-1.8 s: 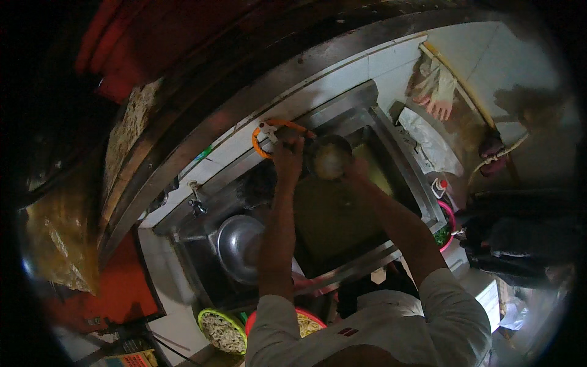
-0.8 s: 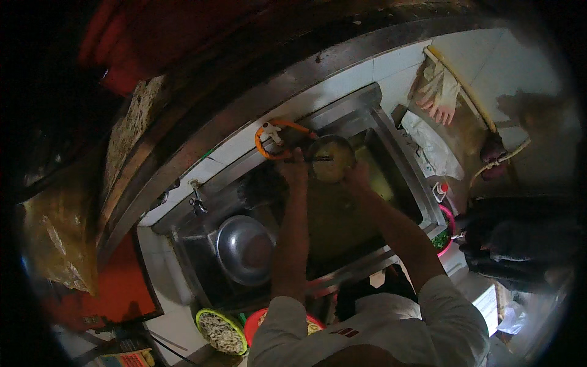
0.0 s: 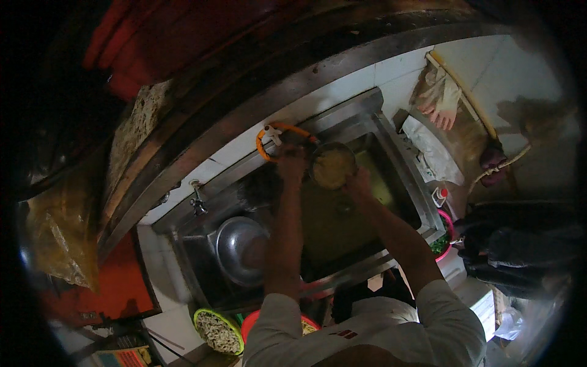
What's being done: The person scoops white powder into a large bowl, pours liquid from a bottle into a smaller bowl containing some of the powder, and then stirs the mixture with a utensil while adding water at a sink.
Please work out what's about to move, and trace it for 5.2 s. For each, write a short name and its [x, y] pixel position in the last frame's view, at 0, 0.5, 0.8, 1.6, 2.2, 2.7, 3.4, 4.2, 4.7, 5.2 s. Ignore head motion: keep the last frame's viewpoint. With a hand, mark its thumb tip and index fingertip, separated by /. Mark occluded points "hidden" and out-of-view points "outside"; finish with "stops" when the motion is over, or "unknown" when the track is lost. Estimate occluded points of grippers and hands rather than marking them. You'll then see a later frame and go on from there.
small metal bowl of yellow batter: [333, 166] [328, 168] [324, 167] [326, 168] [331, 165] [322, 165] [371, 216] [380, 228] [378, 240] [378, 243]
pair of dark chopsticks: [312, 160] [322, 159] hidden hidden [307, 162] [328, 187] [360, 225] [366, 243] [369, 254] [361, 237]
left hand: [302, 149]/[298, 149] [315, 150]/[312, 152] [293, 155]/[291, 156] [293, 155]/[290, 155] [295, 149]/[292, 144] [279, 149]/[276, 148] [359, 211]/[358, 212] [392, 246]/[390, 245] [372, 257]/[371, 255] [367, 234]/[364, 231]
right hand: [347, 175]/[349, 172] [338, 178]/[341, 175] [340, 177]/[339, 174] [340, 179]/[341, 175] [344, 174]/[343, 172] [337, 172]/[338, 170] [383, 230]/[387, 225] [388, 256]/[393, 253] stops

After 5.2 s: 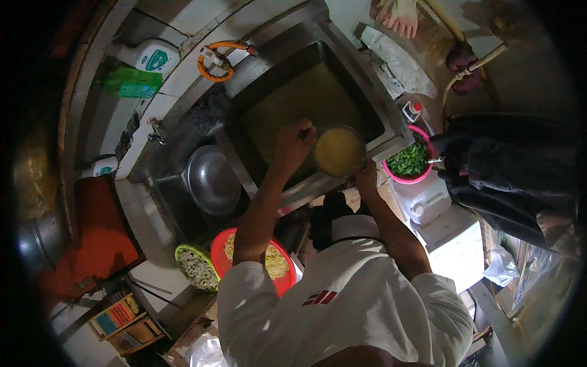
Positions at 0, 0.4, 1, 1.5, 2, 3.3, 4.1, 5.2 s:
pair of dark chopsticks: [307, 136] [311, 139] [343, 131] [335, 154] [331, 151] [356, 138] [325, 153] [329, 144]
left hand: [314, 133]/[311, 130] [314, 139]/[311, 137] [345, 129]/[341, 130] [329, 140]/[327, 143] [322, 142]/[315, 140] [366, 144]/[365, 142] [329, 145]/[329, 145] [330, 142]/[328, 142]

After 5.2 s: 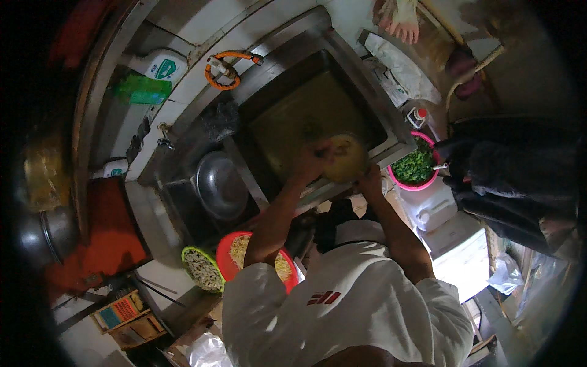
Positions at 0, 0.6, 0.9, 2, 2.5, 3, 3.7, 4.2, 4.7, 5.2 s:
small metal bowl of yellow batter: [343, 158] [335, 148] [329, 148] [332, 143] [328, 140] [330, 137] [329, 135] [332, 133] [330, 130] [326, 129]
pair of dark chopsticks: [330, 151] [318, 128] [288, 137] [302, 127] [303, 120] [316, 117] [311, 110] [326, 111] [299, 137] [317, 111]
left hand: [331, 150]/[330, 149] [313, 131]/[313, 128] [285, 128]/[285, 129] [299, 114]/[299, 117] [304, 107]/[301, 110] [315, 110]/[314, 111] [314, 109]/[309, 113] [327, 103]/[322, 109] [297, 121]/[298, 130] [304, 106]/[300, 108]
right hand: [356, 174]/[365, 164] [350, 159]/[358, 155] [346, 159]/[355, 154] [345, 156]/[354, 152] [346, 151]/[352, 149] [345, 149]/[351, 146] [348, 146]/[351, 143] [348, 145]/[354, 144] [350, 141]/[353, 140] [343, 140]/[348, 139]

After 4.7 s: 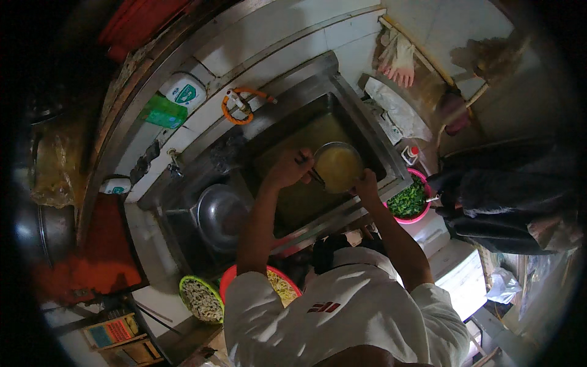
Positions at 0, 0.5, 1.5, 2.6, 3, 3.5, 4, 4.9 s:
small metal bowl of yellow batter: [337, 168] [331, 167] [330, 170] [326, 165] [328, 165] [346, 171] [402, 204] [471, 302]
pair of dark chopsticks: [313, 173] [326, 150] [333, 153] [305, 141] [318, 152] [339, 159] [414, 207] [502, 306]
left hand: [312, 158]/[312, 167] [314, 145]/[310, 147] [339, 150]/[335, 153] [313, 139]/[311, 138] [324, 152]/[322, 154] [348, 154]/[341, 158] [427, 197]/[421, 198] [502, 309]/[501, 307]
right hand: [354, 178]/[357, 177] [346, 177]/[351, 176] [345, 174]/[350, 171] [343, 174]/[348, 170] [346, 174]/[352, 172] [361, 185]/[367, 185] [412, 224]/[418, 222] [457, 317]/[457, 321]

